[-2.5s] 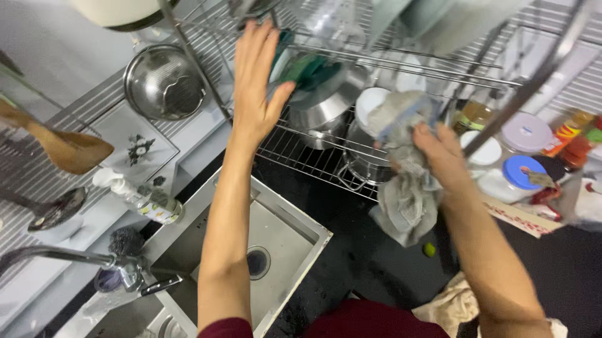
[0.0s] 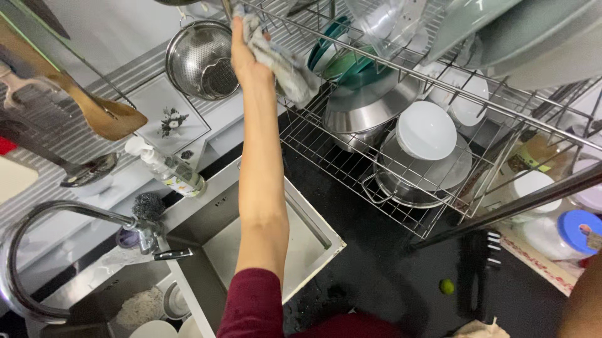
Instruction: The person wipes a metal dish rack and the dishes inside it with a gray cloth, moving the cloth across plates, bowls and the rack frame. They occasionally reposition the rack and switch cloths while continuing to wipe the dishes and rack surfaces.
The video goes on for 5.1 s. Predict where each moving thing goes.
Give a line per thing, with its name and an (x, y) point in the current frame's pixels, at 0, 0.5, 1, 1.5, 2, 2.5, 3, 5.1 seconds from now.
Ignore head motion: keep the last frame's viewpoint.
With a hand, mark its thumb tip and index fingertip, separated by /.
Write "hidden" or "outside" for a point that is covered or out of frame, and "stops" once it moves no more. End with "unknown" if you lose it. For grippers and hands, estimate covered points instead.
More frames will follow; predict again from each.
gray cloth with blue trim: (285, 64) (313, 62) (312, 274) outside (404, 319) (402, 309) stops
off-white cloth: outside outside outside outside outside (560, 164) (556, 125) (360, 53)
left hand: (231, 2)/outside (284, 31)/(286, 29) (302, 253)/(307, 234) (384, 324)/(394, 317) (435, 336)/(447, 300) (462, 178)/(483, 134) (478, 120)/(503, 111) (347, 61)/(346, 36)

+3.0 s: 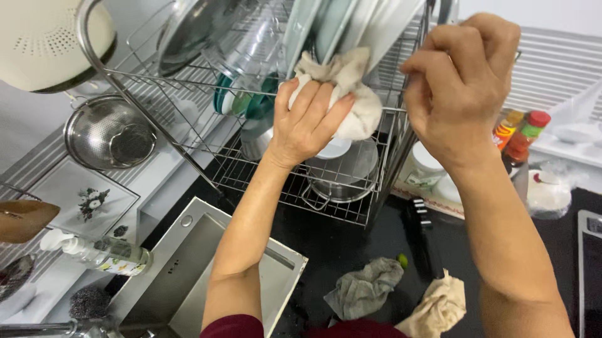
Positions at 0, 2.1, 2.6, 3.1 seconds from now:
off-white cloth: (343, 92) (232, 83) (207, 72) (143, 115)
left hand: (339, 108)/(346, 96) (236, 93)/(228, 74) (195, 66)/(201, 70) (127, 116)/(129, 105)

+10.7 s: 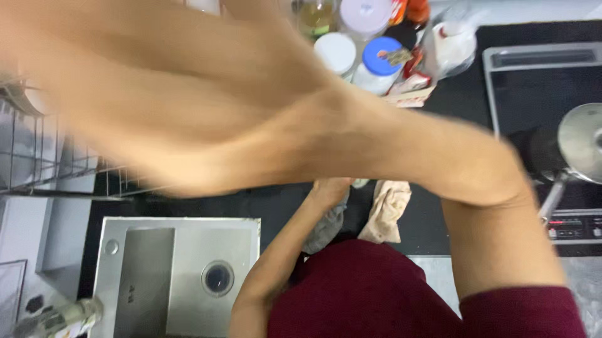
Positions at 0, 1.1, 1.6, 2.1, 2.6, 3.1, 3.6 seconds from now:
gray cloth with blue trim: (326, 228) (344, 224) (321, 217) (201, 255) (172, 241) (194, 214) (44, 327)
left hand: (357, 169)/(357, 156) (311, 215)/(312, 201) (283, 212)/(280, 197) (143, 250)/(120, 241) (225, 292)/(226, 283) (251, 214)/(221, 197) (112, 252)/(69, 239)

